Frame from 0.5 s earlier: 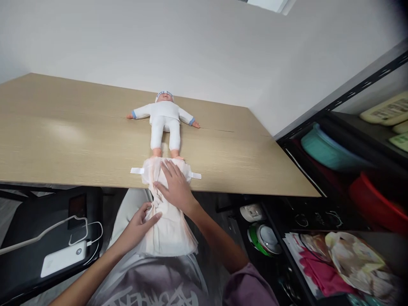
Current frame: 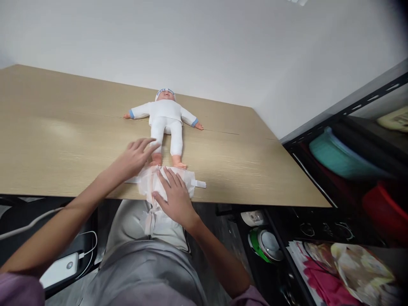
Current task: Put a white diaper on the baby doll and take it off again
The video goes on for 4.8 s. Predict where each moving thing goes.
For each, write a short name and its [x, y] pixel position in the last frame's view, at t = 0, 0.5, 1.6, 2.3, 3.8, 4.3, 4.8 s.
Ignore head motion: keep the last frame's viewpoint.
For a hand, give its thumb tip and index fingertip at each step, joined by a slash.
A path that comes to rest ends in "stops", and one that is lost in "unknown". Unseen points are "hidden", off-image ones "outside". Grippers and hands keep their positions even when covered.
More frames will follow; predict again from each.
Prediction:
baby doll in white outfit: [166, 119] [167, 118] [171, 104] [165, 119] [164, 133] stops
white diaper: [166, 200] [166, 198] [165, 146] [165, 145] [166, 131] [165, 124] [165, 135]
left hand: [147, 159]/[160, 150] [171, 155]/[177, 158] [181, 113]/[184, 105] [166, 142]/[173, 134] [157, 123]/[158, 123] [161, 112]/[159, 113] [152, 110]/[154, 123]
right hand: [152, 193]/[156, 172] [152, 193]/[156, 172] [157, 126]/[159, 127] [178, 145]/[172, 128] [181, 129]/[178, 130] [173, 111]/[175, 119] [181, 124]/[182, 127]

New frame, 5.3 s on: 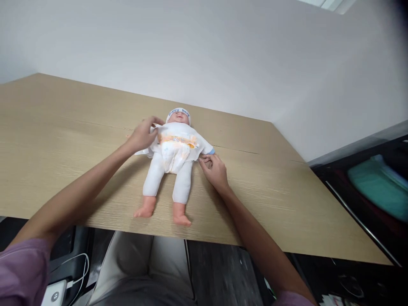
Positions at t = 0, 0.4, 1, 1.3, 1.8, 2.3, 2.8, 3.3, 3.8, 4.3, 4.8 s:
white diaper: [175, 153] [174, 157] [174, 157] [173, 158] [173, 155] [169, 155] [167, 156] [170, 156] [169, 155] [174, 154] [174, 149]
left hand: [159, 130]/[163, 125] [195, 152]/[193, 146] [192, 158]/[193, 144] [189, 156]/[192, 143] [162, 142]/[165, 133] [147, 152]/[143, 151] [164, 138]/[156, 144] [165, 136]/[160, 138] [158, 134]/[158, 134] [169, 171]/[158, 170] [168, 164]/[164, 163]
right hand: [200, 159]/[202, 159] [197, 160]/[203, 162] [199, 147]/[202, 154] [186, 144]/[188, 146] [189, 158]/[184, 143] [164, 142]/[162, 134] [158, 145]/[160, 129] [166, 137]/[164, 129] [177, 150]/[174, 148] [177, 172]/[178, 170] [175, 168]/[175, 167]

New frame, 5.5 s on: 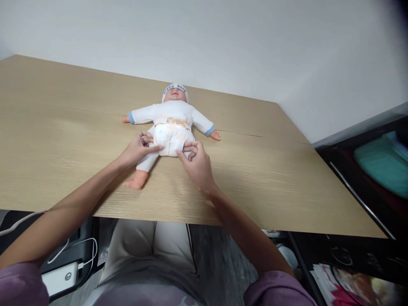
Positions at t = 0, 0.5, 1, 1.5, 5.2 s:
baby doll in white outfit: [172, 128] [172, 128] [172, 128] [172, 131] [162, 302]
white diaper: [172, 138] [172, 139] [171, 139] outside outside
left hand: [165, 148]/[152, 139] [167, 145]/[166, 143] [165, 143]/[161, 142] [145, 129]/[137, 116] outside/[112, 299]
right hand: [177, 149]/[186, 147] [175, 151]/[180, 155] [178, 152]/[181, 152] [198, 138]/[205, 127] unknown

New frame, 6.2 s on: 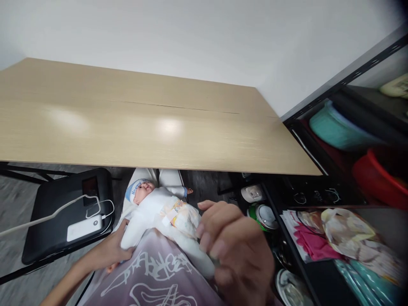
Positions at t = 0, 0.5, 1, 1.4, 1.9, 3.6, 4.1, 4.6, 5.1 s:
baby doll in white outfit: [167, 216] [167, 215] [167, 215] [167, 215] [168, 216] [161, 220] [162, 220] [161, 221] [161, 224]
white diaper: [181, 218] [181, 218] [184, 219] [183, 218] [193, 231] hidden hidden [170, 176] [170, 176]
right hand: [209, 267]/[205, 253] [193, 203]/[192, 201] [184, 200]/[182, 204] [189, 192]/[188, 196] [199, 215]/[191, 225] unknown

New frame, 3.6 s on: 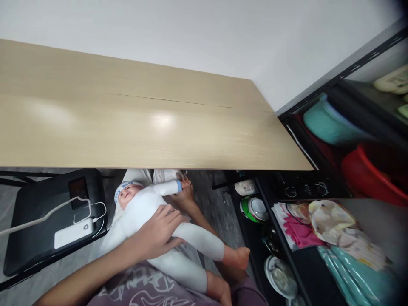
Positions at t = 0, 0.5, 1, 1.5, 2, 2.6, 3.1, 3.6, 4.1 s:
baby doll in white outfit: [156, 225] [157, 225] [156, 227] [157, 229] [157, 238] [175, 179] [165, 145] [162, 107] [161, 98]
left hand: [185, 240]/[188, 226] [186, 241]/[187, 227] [188, 248]/[188, 230] [170, 242]/[180, 231] [124, 245]/[116, 230] [144, 168]/[138, 148] [140, 132]/[130, 129] [139, 97]/[129, 95] [137, 93]/[129, 87]

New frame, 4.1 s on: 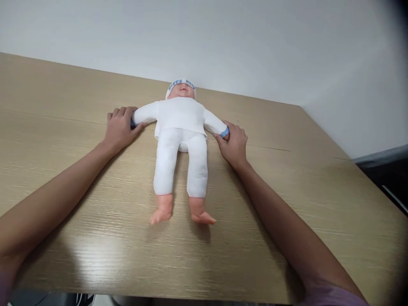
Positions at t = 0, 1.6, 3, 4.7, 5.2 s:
baby doll in white outfit: [181, 133] [184, 142] [184, 142] [196, 113] [194, 113]
white diaper: hidden outside [173, 257] [180, 169] hidden
right hand: [215, 133]/[222, 123] outside [152, 266]/[160, 224] [193, 107]/[197, 110] unknown

